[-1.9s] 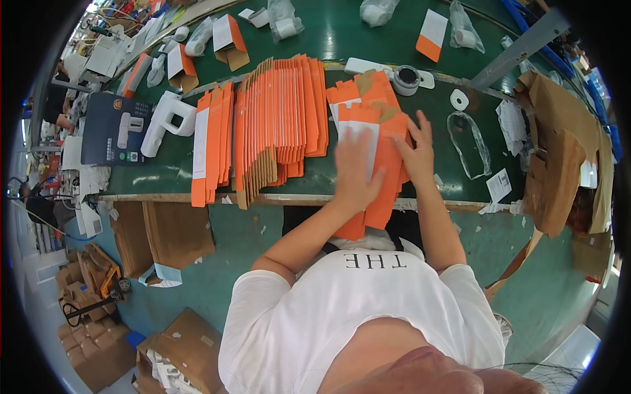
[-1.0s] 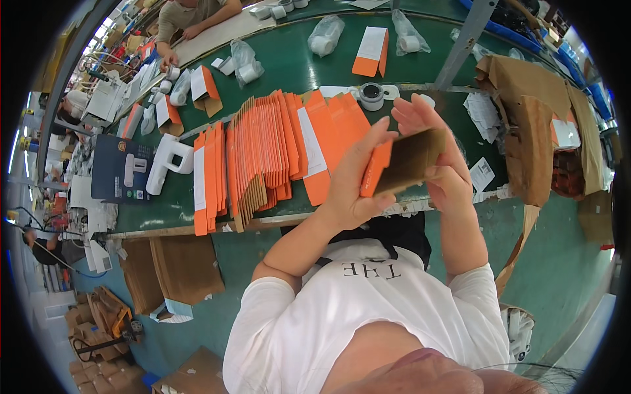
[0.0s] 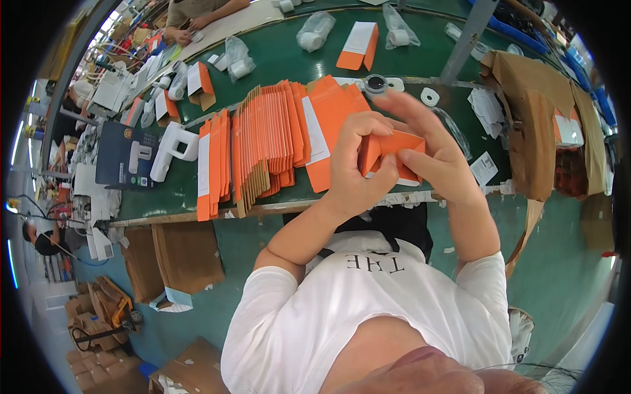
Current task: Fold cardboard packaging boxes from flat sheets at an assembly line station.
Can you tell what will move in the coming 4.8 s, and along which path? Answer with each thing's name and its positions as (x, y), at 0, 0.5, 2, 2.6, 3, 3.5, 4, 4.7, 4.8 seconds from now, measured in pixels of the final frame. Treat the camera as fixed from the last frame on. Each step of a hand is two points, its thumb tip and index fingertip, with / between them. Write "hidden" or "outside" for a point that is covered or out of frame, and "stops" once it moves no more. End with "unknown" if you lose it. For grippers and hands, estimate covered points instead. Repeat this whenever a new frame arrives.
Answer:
orange and white cardboard box: (392, 158) (375, 128) (342, 100) (347, 116) (356, 111) (349, 113) (353, 10) (329, 26) (329, 26)
orange and white cardboard box: hidden hidden hidden hidden hidden hidden (339, 131) (371, 155) (367, 154)
small white paper leaflet: hidden hidden hidden (483, 104) (471, 81) hidden hidden hidden hidden
left hand: (394, 158)/(385, 133) (372, 136)/(336, 98) (309, 113)/(327, 108) (311, 115)/(327, 108) (318, 114)/(335, 109) (297, 107)/(316, 99) (364, 166)/(343, 130) (371, 175)/(347, 144) (365, 157)/(355, 131)
right hand: (408, 149)/(388, 103) (445, 104)/(439, 95) (487, 116)/(489, 110) (492, 111)/(492, 107) (485, 96)/(487, 91) (411, 186)/(392, 166) (408, 56)/(395, 40) (398, 127)/(395, 114) (397, 123)/(394, 107)

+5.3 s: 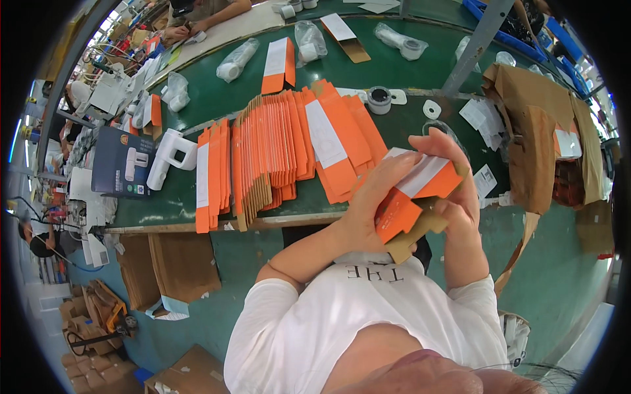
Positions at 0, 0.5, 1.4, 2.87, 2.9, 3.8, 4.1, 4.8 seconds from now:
orange and white cardboard box: (414, 197) (419, 192) (411, 184) (431, 148) (432, 146) (403, 163) (377, 168) (373, 139)
clear plastic band loop: (443, 133) (443, 133) (443, 133) (443, 133) (443, 133) (440, 211) (437, 235) hidden
small white paper leaflet: hidden hidden hidden (449, 143) (450, 144) (442, 153) (455, 155) hidden
left hand: (418, 240)/(411, 161) (414, 203)/(403, 140) (415, 184)/(396, 163) (399, 168)/(384, 136) (402, 168)/(387, 136) (374, 165)/(365, 137) (308, 114)/(329, 106) (302, 123)/(321, 111)
right hand: (443, 212)/(433, 132) (444, 209)/(429, 130) (428, 170)/(413, 161) (455, 133)/(463, 113) (453, 136)/(461, 115) (449, 173)/(454, 158) (456, 164)/(455, 152) (389, 183)/(388, 144)

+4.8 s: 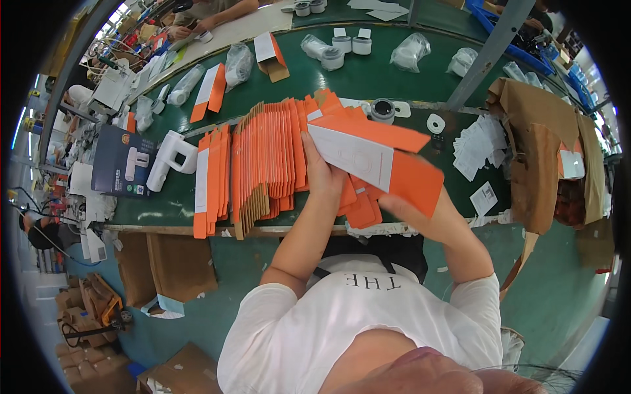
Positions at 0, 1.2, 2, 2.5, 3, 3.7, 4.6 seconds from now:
orange and white cardboard box: (373, 158) (336, 55) stops
orange and white cardboard box: hidden (362, 163) (394, 190) (377, 186) (388, 185) (355, 170) (381, 162)
small white paper leaflet: hidden hidden hidden hidden hidden (464, 159) (438, 146)
left hand: (303, 134)/(322, 122) (354, 161)/(337, 134) (379, 199)/(381, 146) (385, 218)/(359, 174) (406, 205)/(379, 174) (283, 120)/(305, 105) (328, 144)/(348, 136)
right hand: (387, 203)/(388, 162) (394, 157)/(392, 142) (435, 240)/(425, 141) (408, 206)/(385, 200) (401, 192)/(376, 145) (468, 169)/(474, 158) (430, 178)/(426, 167)

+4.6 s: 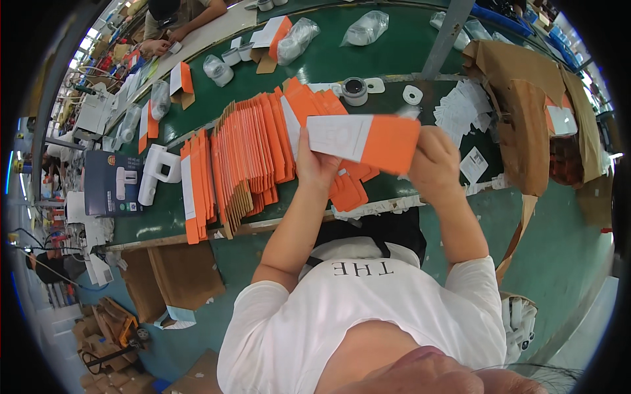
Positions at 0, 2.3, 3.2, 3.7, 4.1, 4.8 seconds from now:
orange and white cardboard box: (361, 141) (227, 61) stops
orange and white cardboard box: hidden (359, 172) (351, 191) (389, 160) (369, 146) (353, 168)
left hand: (302, 131)/(322, 120) (360, 188)/(343, 122) (361, 219)/(355, 180) (360, 204)/(355, 115) (341, 159)/(330, 105) (352, 176)/(328, 154)
right hand: (407, 151)/(398, 140) (391, 187)/(369, 106) (387, 184)/(400, 113) (417, 138)/(430, 78) (404, 146)/(397, 92) (378, 154)/(394, 92)

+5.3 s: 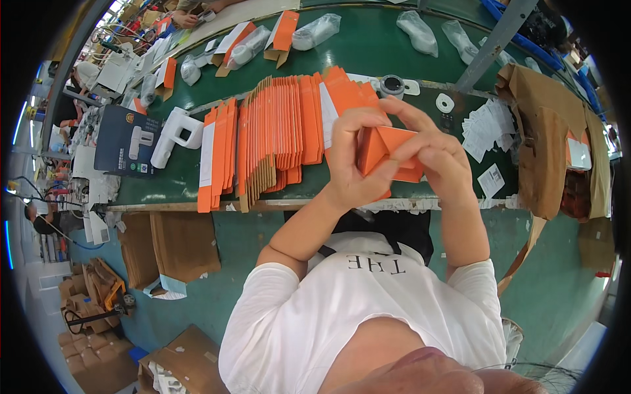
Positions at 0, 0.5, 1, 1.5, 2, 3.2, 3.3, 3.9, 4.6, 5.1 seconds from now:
orange and white cardboard box: (391, 155) (476, 156) (392, 145) (379, 135) (375, 102) (287, 27) (295, 26) stops
orange and white cardboard box: (337, 103) (337, 103) (337, 103) (337, 103) (337, 103) (337, 103) (337, 103) (349, 132) (423, 112) (496, 189)
left hand: (391, 158)/(378, 121) (429, 186)/(420, 135) (306, 90)/(328, 82) (317, 103)/(340, 93) (335, 103)/(346, 94) (372, 162)/(357, 134) (375, 168)/(359, 140) (384, 197)/(382, 166) (407, 148)/(414, 114) (443, 235)/(456, 145)
right hand: (421, 157)/(397, 156) (422, 151)/(411, 90) (475, 153)/(483, 142) (484, 296)/(460, 302) (479, 147)/(483, 136) (350, 66)/(344, 50) (355, 86)/(357, 70) (374, 131)/(382, 111) (448, 124)/(449, 84) (484, 195)/(495, 116)

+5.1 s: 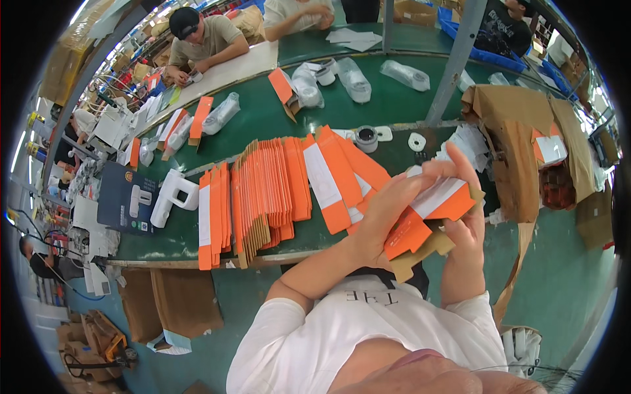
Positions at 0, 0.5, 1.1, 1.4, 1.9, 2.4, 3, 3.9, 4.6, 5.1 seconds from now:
orange and white cardboard box: (432, 217) (402, 207) (366, 187) (376, 172) (396, 174) (377, 151) (377, 166) (362, 167) (353, 71) (353, 71)
orange and white cardboard box: (331, 177) (331, 177) (331, 177) (331, 177) (331, 177) hidden hidden hidden (335, 182) (349, 189)
left hand: (422, 263)/(418, 182) (390, 217)/(358, 148) (369, 193)/(348, 163) (369, 180)/(366, 148) (417, 216)/(390, 160) (384, 170)/(348, 132) (369, 156)/(345, 137) (305, 157)/(324, 143) (367, 233)/(356, 205) (348, 215)/(323, 190)
right hand: (448, 220)/(450, 147) (413, 221)/(417, 141) (396, 194)/(372, 193) (388, 179)/(362, 137) (400, 181)/(371, 142) (455, 148)/(451, 132) (466, 162)/(467, 149) (378, 201)/(380, 162) (360, 159)/(368, 146) (368, 165)/(373, 157)

